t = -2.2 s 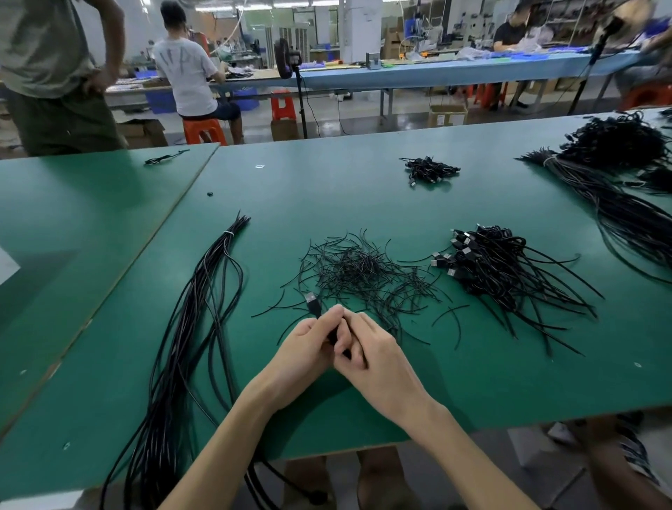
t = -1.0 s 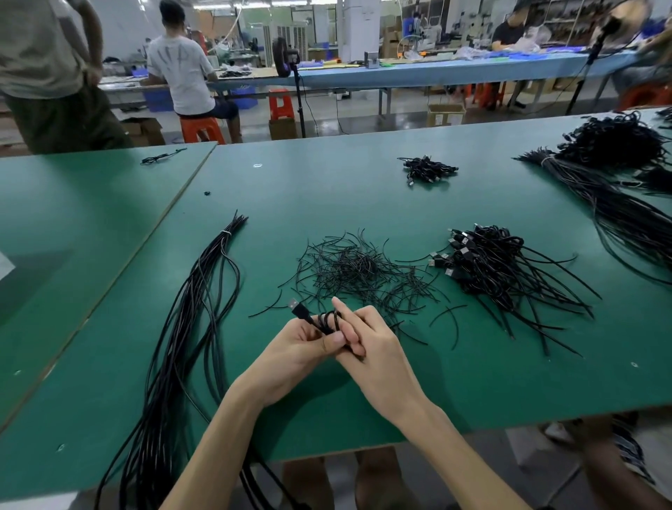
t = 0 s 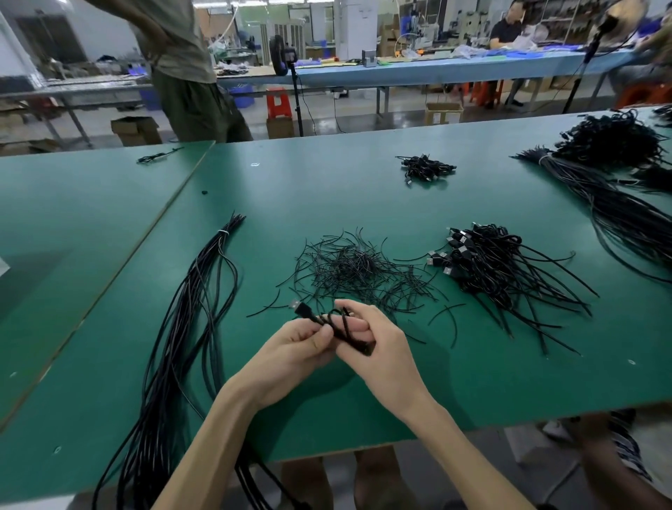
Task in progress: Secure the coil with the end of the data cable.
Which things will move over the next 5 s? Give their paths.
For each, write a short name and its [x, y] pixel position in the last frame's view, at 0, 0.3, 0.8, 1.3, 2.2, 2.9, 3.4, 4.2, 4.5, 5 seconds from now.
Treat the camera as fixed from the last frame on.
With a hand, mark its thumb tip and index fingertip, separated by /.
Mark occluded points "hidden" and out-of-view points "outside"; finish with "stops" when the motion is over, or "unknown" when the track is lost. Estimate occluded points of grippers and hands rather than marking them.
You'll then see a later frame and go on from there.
black USB data cable: [338, 328] [346, 321] [334, 321] [331, 318] [324, 316] [323, 320] [321, 319] [316, 321] [322, 323] [321, 324]
left hand: [337, 329]/[362, 325] [335, 316]/[345, 317] [343, 327]/[342, 325] [339, 326]/[345, 324] [337, 326]/[333, 328] [335, 326]/[337, 321] [334, 322]/[337, 320] [331, 319]/[333, 323] [338, 320]/[339, 324] [339, 328]/[341, 325]
right hand: [334, 338]/[336, 299] [336, 330]/[346, 288] [334, 342]/[346, 293] [333, 337]/[347, 289] [343, 335]/[338, 295] [348, 332]/[335, 296] [347, 338]/[336, 293] [339, 342]/[335, 322] [356, 339]/[342, 334] [350, 337]/[344, 338]

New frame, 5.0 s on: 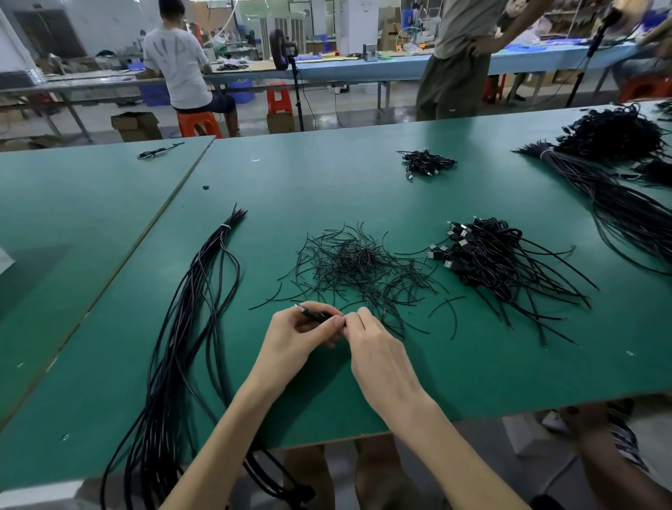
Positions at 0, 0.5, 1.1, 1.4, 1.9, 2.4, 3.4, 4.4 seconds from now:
black USB data cable: [322, 317] [322, 316] [363, 292] [378, 286] [384, 286] [378, 289] [367, 292] [353, 306]
thin black twist tie: hidden hidden hidden hidden [344, 303] [373, 314] [368, 312] [357, 323]
left hand: [340, 320]/[342, 317] [338, 321]/[339, 317] [356, 273]/[346, 272] [350, 269]/[347, 271] [341, 284]/[338, 280] [374, 303]/[362, 289] [368, 319]/[375, 279] [356, 331]/[358, 322]
right hand: [351, 329]/[345, 330] [344, 324]/[339, 337] [370, 299]/[360, 324] [382, 294]/[369, 316] [386, 295]/[372, 315] [384, 300]/[376, 323] [373, 299]/[363, 321] [363, 306]/[360, 335]

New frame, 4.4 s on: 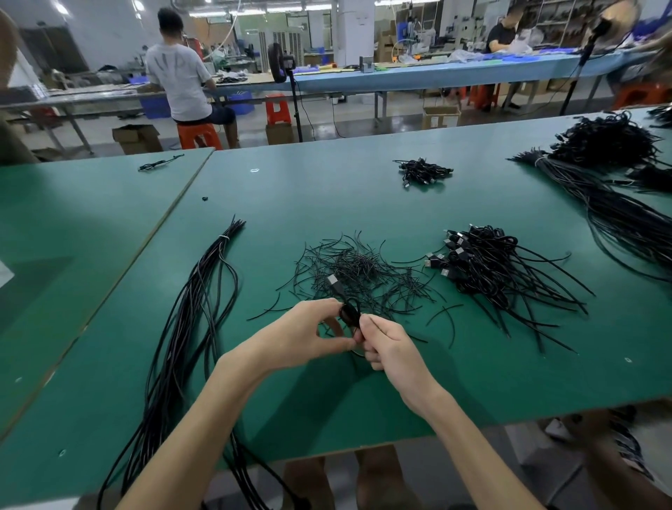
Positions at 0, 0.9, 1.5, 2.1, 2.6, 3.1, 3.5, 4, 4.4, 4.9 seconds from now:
black USB data cable: [351, 315] [357, 310] [355, 312] [370, 319] [367, 323] [355, 315] [362, 305] [363, 308] [368, 309] [371, 321]
thin black twist tie: [355, 332] [356, 326] [354, 324] [363, 324] [356, 321] [349, 319] [357, 313] stops
left hand: [354, 341]/[356, 332] [357, 322]/[342, 330] [355, 318]/[343, 333] [362, 320]/[350, 335] [348, 321]/[343, 332] [345, 312]/[334, 330] [355, 307]/[353, 326] [352, 311]/[346, 324] [359, 314]/[353, 334] [355, 310]/[348, 318]
right hand: [360, 316]/[358, 345] [363, 312]/[361, 340] [361, 310]/[359, 341] [358, 312]/[358, 305] [383, 293]/[348, 330] [349, 326]/[350, 316] [362, 319]/[364, 308] [360, 311]/[354, 320] [359, 320]/[368, 313] [386, 293]/[360, 328]

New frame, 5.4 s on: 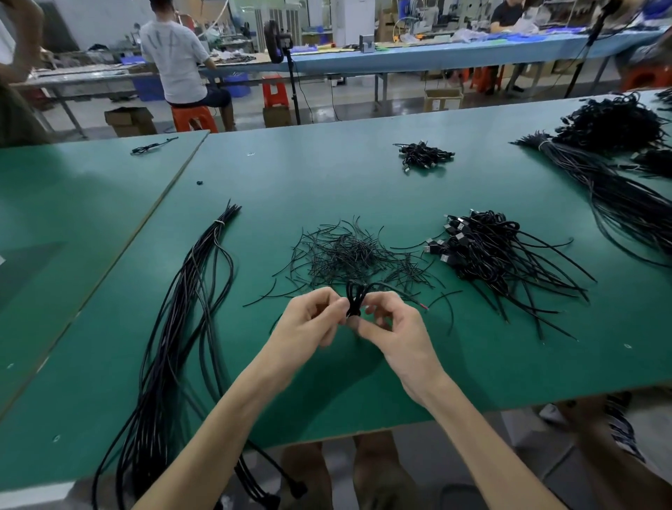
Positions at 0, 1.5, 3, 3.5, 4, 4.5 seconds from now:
black USB data cable: [355, 301] [356, 303] [355, 324] [346, 309] [347, 305] [358, 326]
left hand: [344, 298]/[335, 323] [349, 308]/[342, 326] [332, 305]/[326, 319] [320, 306]/[323, 315] [329, 309]/[319, 321] [332, 343]/[333, 337]
right hand: [347, 316]/[355, 304] [349, 316]/[358, 305] [350, 324]/[346, 318] [332, 329]/[338, 325] [340, 324]/[341, 307] [365, 323]/[350, 308]

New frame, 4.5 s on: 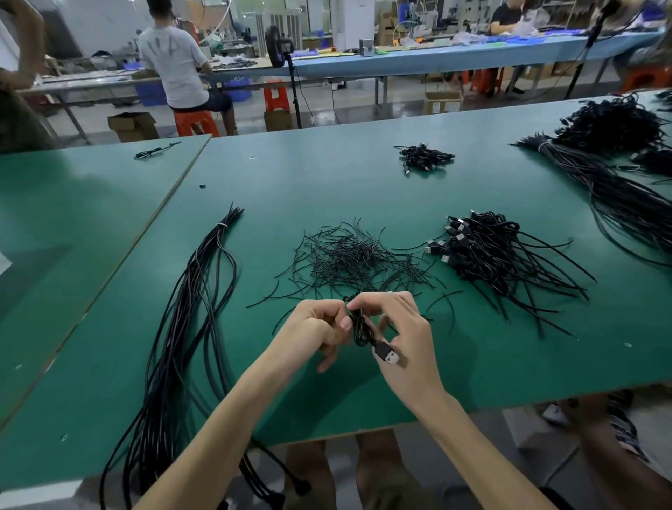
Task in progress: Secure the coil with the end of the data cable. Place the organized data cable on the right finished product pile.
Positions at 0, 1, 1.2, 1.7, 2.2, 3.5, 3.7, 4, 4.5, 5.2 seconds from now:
black USB data cable: [360, 326] [352, 307] [354, 310] [344, 311] [343, 306] [336, 311] [337, 312] [340, 311] [356, 325] [367, 282]
left hand: [334, 342]/[335, 337] [347, 305]/[341, 321] [342, 307]/[347, 298] [346, 312]/[349, 306] [350, 313]/[350, 315] [348, 310]/[342, 317] [350, 312]/[340, 327] [351, 308]/[347, 310] [351, 315]/[347, 316] [371, 268]/[372, 276]
right hand: [367, 322]/[352, 308] [357, 321]/[359, 290] [360, 320]/[359, 295] [348, 321]/[349, 301] [344, 331]/[361, 310] [353, 319]/[355, 306] [350, 326]/[354, 307] [355, 316]/[359, 306] [355, 324]/[365, 302] [369, 313]/[370, 300]

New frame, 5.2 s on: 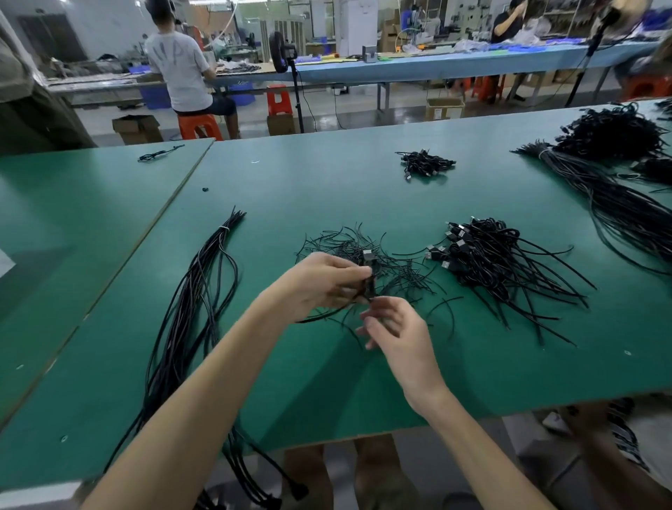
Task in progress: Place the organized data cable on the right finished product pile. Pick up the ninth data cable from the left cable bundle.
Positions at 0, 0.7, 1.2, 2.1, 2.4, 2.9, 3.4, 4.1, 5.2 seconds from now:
black USB data cable: [368, 287] [464, 260] hidden hidden hidden hidden hidden hidden hidden
black USB data cable: hidden hidden hidden [223, 372] [233, 356] [227, 343] [241, 349] [236, 349] [220, 349]
bundle of long black cables: [181, 336] [181, 336] [181, 336] [181, 336] [181, 336] [181, 336] [196, 366] [193, 357] [202, 337]
left hand: [371, 273]/[372, 281] [440, 268]/[454, 263] [440, 270]/[450, 260] [230, 279]/[219, 295] [235, 253]/[229, 266] [259, 275]/[257, 281] [262, 290]/[228, 260] [250, 270]/[230, 239] [232, 252]/[227, 237]
right hand: [369, 317]/[370, 305] [368, 339]/[373, 340] [363, 342]/[364, 344] [363, 324]/[354, 322] [362, 324]/[353, 322] [256, 307]/[274, 294] [254, 304]/[243, 316] [234, 310]/[230, 331] [229, 330]/[228, 352]

